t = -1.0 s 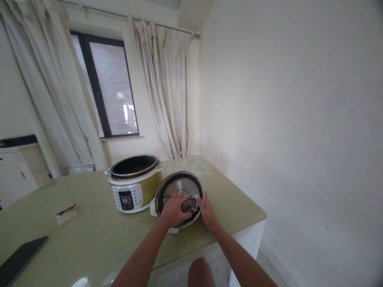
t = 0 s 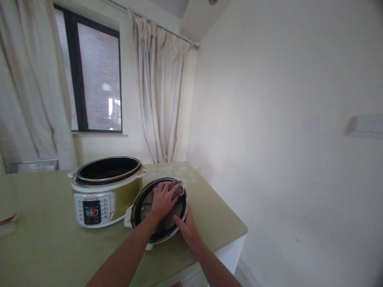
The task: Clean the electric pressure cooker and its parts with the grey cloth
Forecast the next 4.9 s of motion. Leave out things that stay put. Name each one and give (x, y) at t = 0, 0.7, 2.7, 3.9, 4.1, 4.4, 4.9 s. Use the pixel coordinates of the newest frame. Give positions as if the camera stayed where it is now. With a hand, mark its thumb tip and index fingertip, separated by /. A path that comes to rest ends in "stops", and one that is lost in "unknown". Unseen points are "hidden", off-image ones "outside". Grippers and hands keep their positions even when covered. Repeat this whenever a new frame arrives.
grey cloth: (169, 194) (150, 204) hidden (151, 204) (154, 212) (157, 227) (166, 216)
left hand: (175, 194)/(179, 183) (155, 203)/(151, 195) unknown

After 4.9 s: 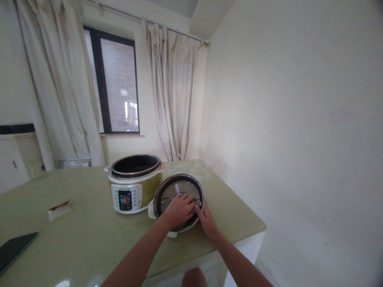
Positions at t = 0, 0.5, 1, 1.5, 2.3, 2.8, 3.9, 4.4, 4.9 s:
grey cloth: (184, 208) (179, 187) (175, 195) (185, 210) (175, 194) (184, 210) (181, 195) (182, 208) (187, 215)
left hand: (193, 212)/(195, 206) (182, 186)/(188, 180) (180, 189)/(174, 189) (193, 210)/(188, 208) (177, 187)/(177, 182) (189, 202)/(184, 204) (183, 183)/(181, 182) (191, 209)/(187, 203) (193, 221)/(192, 211)

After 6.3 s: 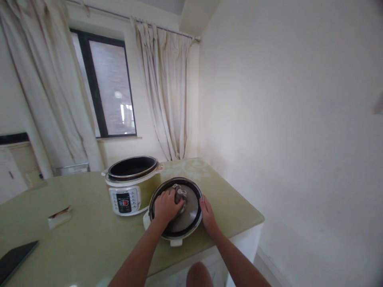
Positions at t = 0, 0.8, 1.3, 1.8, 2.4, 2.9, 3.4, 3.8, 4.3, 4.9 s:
grey cloth: (176, 199) (189, 197) (173, 187) (169, 200) (180, 209) (188, 195) (173, 185) (170, 199) (172, 211) (186, 210)
left hand: (179, 196)/(174, 194) (193, 196)/(193, 190) (175, 183)/(173, 176) (171, 191)/(166, 186) (185, 212)/(182, 203) (193, 199)/(197, 190) (176, 184)/(176, 177) (173, 188)/(167, 187) (180, 201)/(174, 203) (194, 209)/(190, 207)

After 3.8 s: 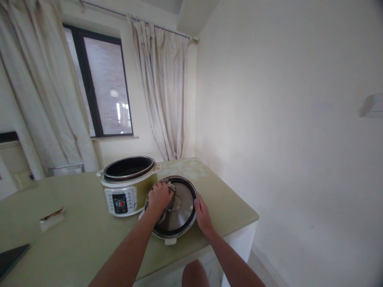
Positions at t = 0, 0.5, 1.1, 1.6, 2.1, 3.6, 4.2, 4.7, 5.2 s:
grey cloth: (166, 199) (168, 211) (183, 210) (183, 197) (166, 199) (174, 194) (175, 205) (182, 201) (170, 196)
round pressure cooker lid: (171, 207) (171, 207) (173, 204) (173, 203) (172, 203) (175, 200) (174, 203) stops
left hand: (170, 188)/(164, 187) (177, 201)/(171, 203) (191, 208)/(187, 206) (185, 186)/(185, 179) (169, 190)/(168, 186) (177, 186)/(174, 182) (179, 201)/(175, 197) (189, 195)/(187, 191) (174, 185)/(170, 184)

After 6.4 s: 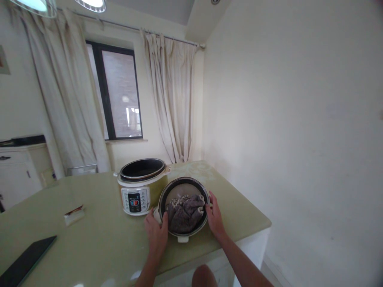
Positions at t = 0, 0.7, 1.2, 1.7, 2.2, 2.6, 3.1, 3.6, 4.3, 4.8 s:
grey cloth: (186, 214) (181, 212) (195, 191) (185, 221) (187, 186) (199, 202) (182, 221) (180, 194) (197, 216) (178, 201)
right hand: (207, 204)/(208, 192) (171, 215)/(168, 211) (190, 189)/(187, 184) (184, 233)/(180, 218) (179, 187)/(176, 185) (190, 203)/(192, 193) (179, 229)/(171, 216) (170, 195)/(168, 194) (189, 225)/(188, 211) (170, 202)/(164, 200)

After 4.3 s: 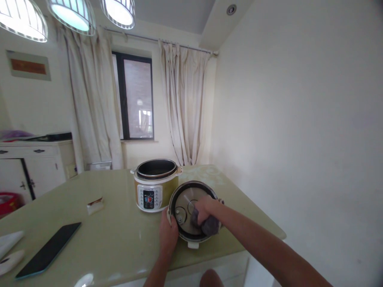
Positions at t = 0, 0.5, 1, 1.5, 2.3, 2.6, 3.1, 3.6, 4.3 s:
grey cloth: (206, 219) (188, 202) (211, 211) (192, 222) (203, 211) (195, 220) (195, 199) (204, 214) (184, 204)
right hand: (199, 227)/(198, 213) (181, 203)/(175, 200) (204, 205)/(202, 200) (184, 221)/(181, 211) (196, 211)/(195, 201) (188, 225)/(186, 212) (191, 191)/(190, 188) (194, 217)/(193, 206) (178, 195)/(185, 180)

